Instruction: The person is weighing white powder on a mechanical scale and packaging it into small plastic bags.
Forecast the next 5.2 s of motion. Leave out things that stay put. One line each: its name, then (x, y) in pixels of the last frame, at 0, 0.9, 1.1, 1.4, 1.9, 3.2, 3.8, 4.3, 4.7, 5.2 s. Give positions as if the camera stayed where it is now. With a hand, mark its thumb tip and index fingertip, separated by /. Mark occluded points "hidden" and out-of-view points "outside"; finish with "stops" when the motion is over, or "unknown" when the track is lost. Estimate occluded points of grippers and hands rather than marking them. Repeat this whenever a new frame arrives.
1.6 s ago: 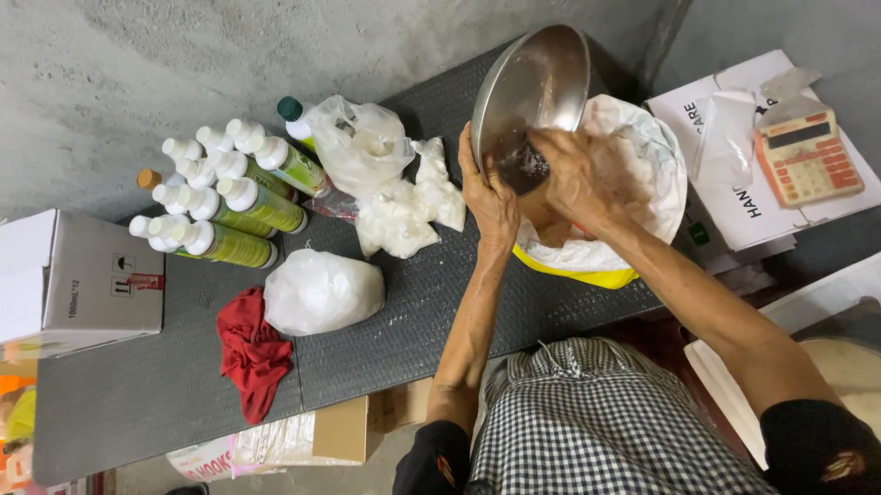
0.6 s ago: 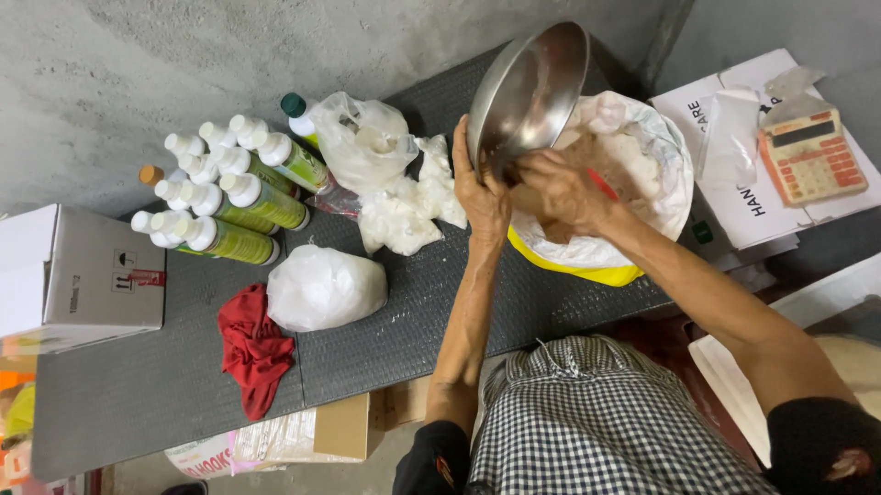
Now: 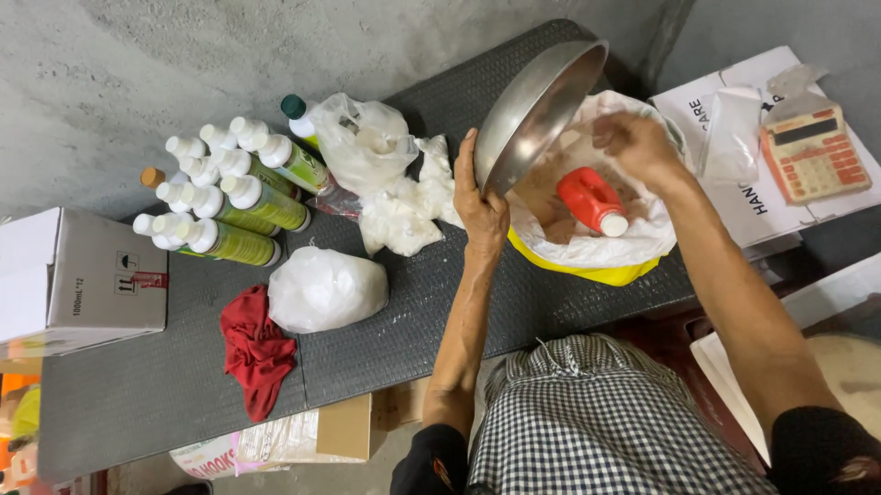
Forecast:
steel bowl: (540, 115) (538, 119) (547, 126) (536, 114) (542, 119) (748, 149) outside outside hidden hidden
left hand: (480, 182)/(472, 131) (493, 166)/(479, 128) (500, 168)/(488, 132) (487, 166)/(470, 135) (488, 163)/(475, 132) (656, 149)/(607, 130) outside outside (860, 253)/(862, 221) (624, 186)/(613, 143)
right hand: (605, 136)/(593, 132) (623, 125)/(609, 81) (587, 123)/(565, 76) (554, 181)/(527, 164) (566, 179)/(545, 165) (869, 186)/outside outside outside unknown

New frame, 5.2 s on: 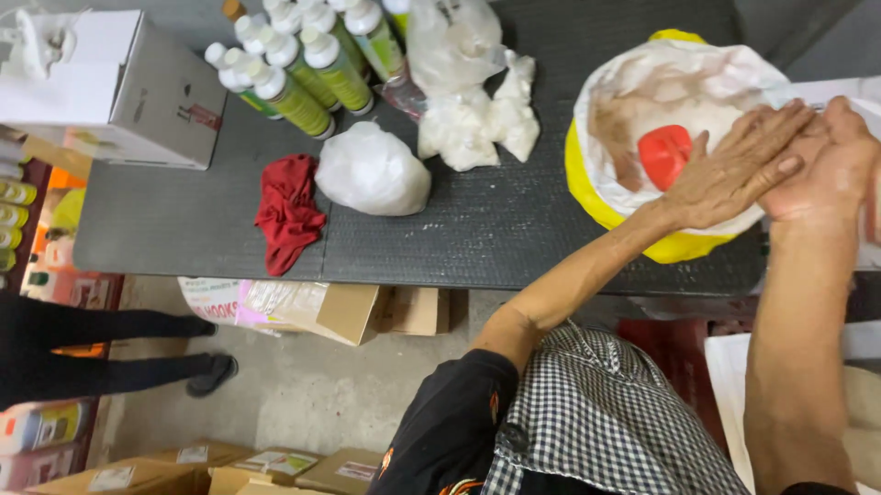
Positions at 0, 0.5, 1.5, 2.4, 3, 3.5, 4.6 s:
small clear plastic bag: hidden hidden (378, 125) (324, 146) (400, 122) (519, 129) (635, 212)
left hand: (794, 163)/(805, 109) (577, 134)/(588, 98) (344, 138)/(338, 135) (263, 193)/(258, 176) (392, 155)/(379, 133) (499, 137)/(505, 135) (585, 235)/(589, 184)
right hand: (829, 126)/(801, 108) (635, 103)/(633, 79) (396, 134)/(400, 109) (392, 142)/(390, 119) (408, 119)/(405, 113) (539, 139)/(538, 131) (711, 188)/(707, 182)

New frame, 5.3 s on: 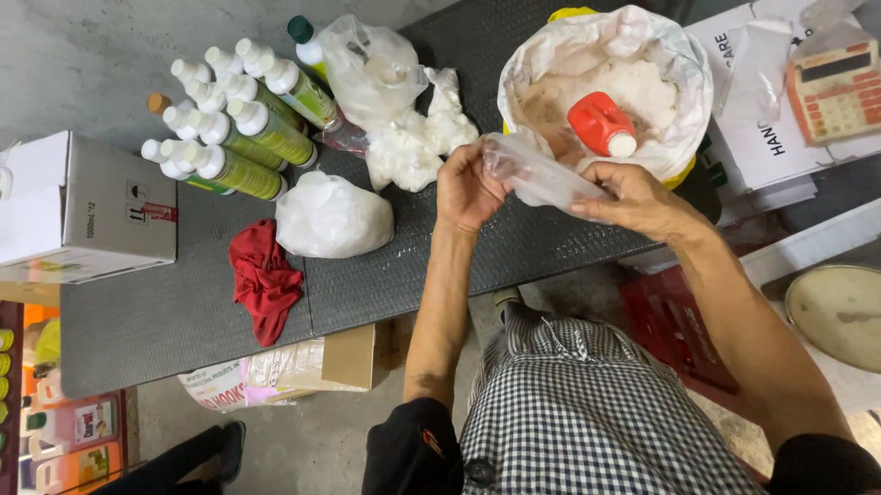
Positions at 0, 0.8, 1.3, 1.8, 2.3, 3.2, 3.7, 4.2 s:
small clear plastic bag: (541, 175) (535, 179) (540, 182) (565, 168) (635, 189) outside outside outside
left hand: (476, 145)/(492, 143) (480, 157)/(491, 149) (488, 176)/(487, 160) (521, 191)/(512, 163) (570, 192)/(566, 150) outside outside outside
right hand: (583, 196)/(579, 187) (575, 177)/(576, 173) (597, 148)/(592, 132) (612, 174)/(593, 129) (702, 200)/(687, 171) outside outside outside

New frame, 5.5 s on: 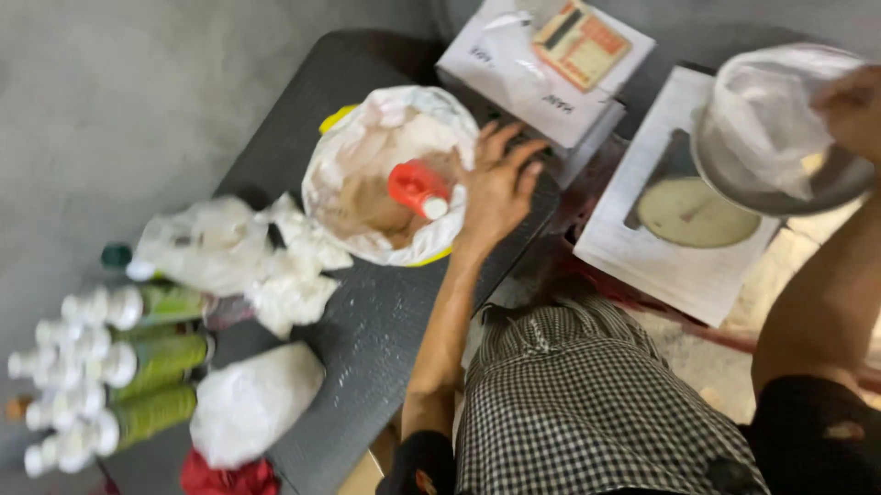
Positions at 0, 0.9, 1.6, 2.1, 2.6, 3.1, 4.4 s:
small clear plastic bag: (774, 117) (757, 148) (707, 131) stops
red plastic scoop: (417, 188) (417, 188) (417, 188) (371, 189) (409, 162) (429, 143) (408, 162)
left hand: (537, 169)/(542, 145) (750, 207)/(737, 175) (556, 150)/(568, 117) (280, 229)/(255, 218) (296, 184)/(260, 161) (326, 160)/(299, 134) (287, 194)/(278, 198)
right hand: (838, 104)/(823, 111) (806, 198)/(807, 158) (629, 127)/(627, 124) (357, 215)/(356, 182) (377, 172)/(388, 148) (411, 154)/(416, 155) (403, 151)/(409, 164)

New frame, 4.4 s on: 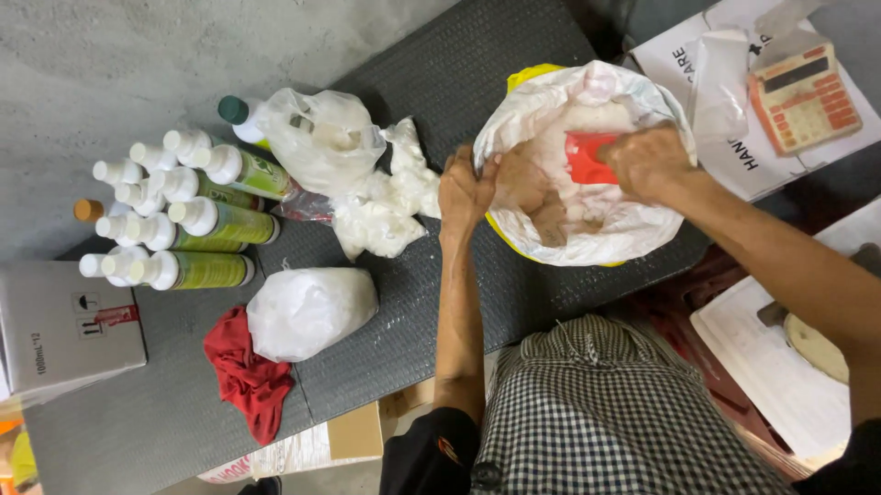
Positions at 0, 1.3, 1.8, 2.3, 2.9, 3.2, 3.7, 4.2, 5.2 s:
red plastic scoop: (595, 158) (534, 181) (537, 185) (574, 179) (601, 177) (587, 180) (619, 180) (642, 191) (613, 221)
yellow and white sack of powder: (581, 165) (585, 176) (584, 179) (585, 173) (599, 176) (601, 180) (589, 175) (600, 178) (582, 179)
left hand: (496, 155)/(476, 150) (474, 191)/(485, 181) (476, 192)/(490, 186) (449, 170)/(469, 155) (519, 166)/(510, 145) (526, 175)/(520, 152) (505, 166)/(488, 143) (516, 202)/(475, 182) (561, 217)/(547, 212)
right hand: (630, 158)/(621, 171) (545, 202)/(550, 178) (544, 202)/(553, 178) (586, 205)/(610, 180) (605, 206)/(638, 184) (594, 210)/(623, 191) (638, 217)/(675, 205) (667, 229)/(697, 214) (625, 253)/(639, 234)

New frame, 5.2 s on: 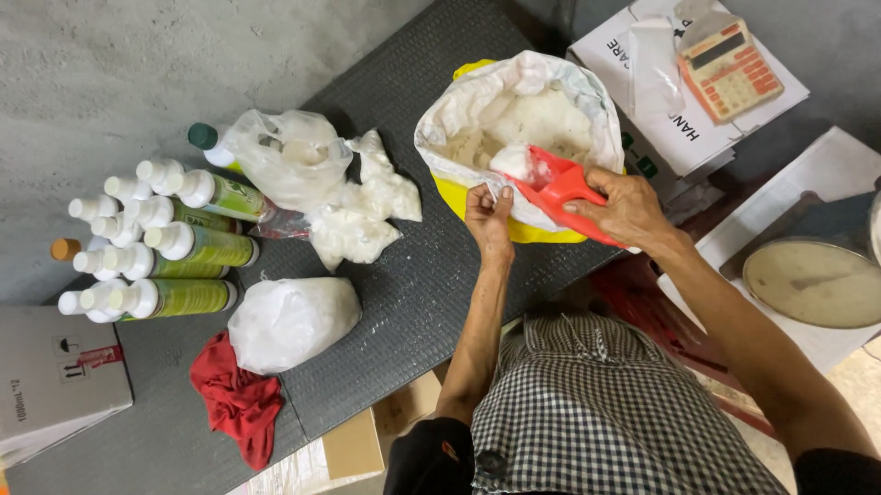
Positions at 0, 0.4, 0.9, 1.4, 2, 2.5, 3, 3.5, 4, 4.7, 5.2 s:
small clear plastic bag: outside outside outside outside outside (880, 215) outside outside outside outside outside
red plastic scoop: (562, 191) (563, 181) (563, 163) (612, 160) outside outside outside outside outside outside outside
yellow and white sack of powder: (519, 148) (515, 150) (512, 143) (551, 138) (645, 188) stops
left hand: (510, 190)/(496, 188) (507, 186)/(497, 188) (493, 203)/(481, 201) (491, 199)/(473, 191) (607, 169)/(554, 125) outside outside outside outside outside outside
right hand: (567, 210)/(578, 191) (575, 191)/(597, 183) (576, 182)/(598, 173) (622, 185)/(652, 179) outside outside outside outside outside outside outside

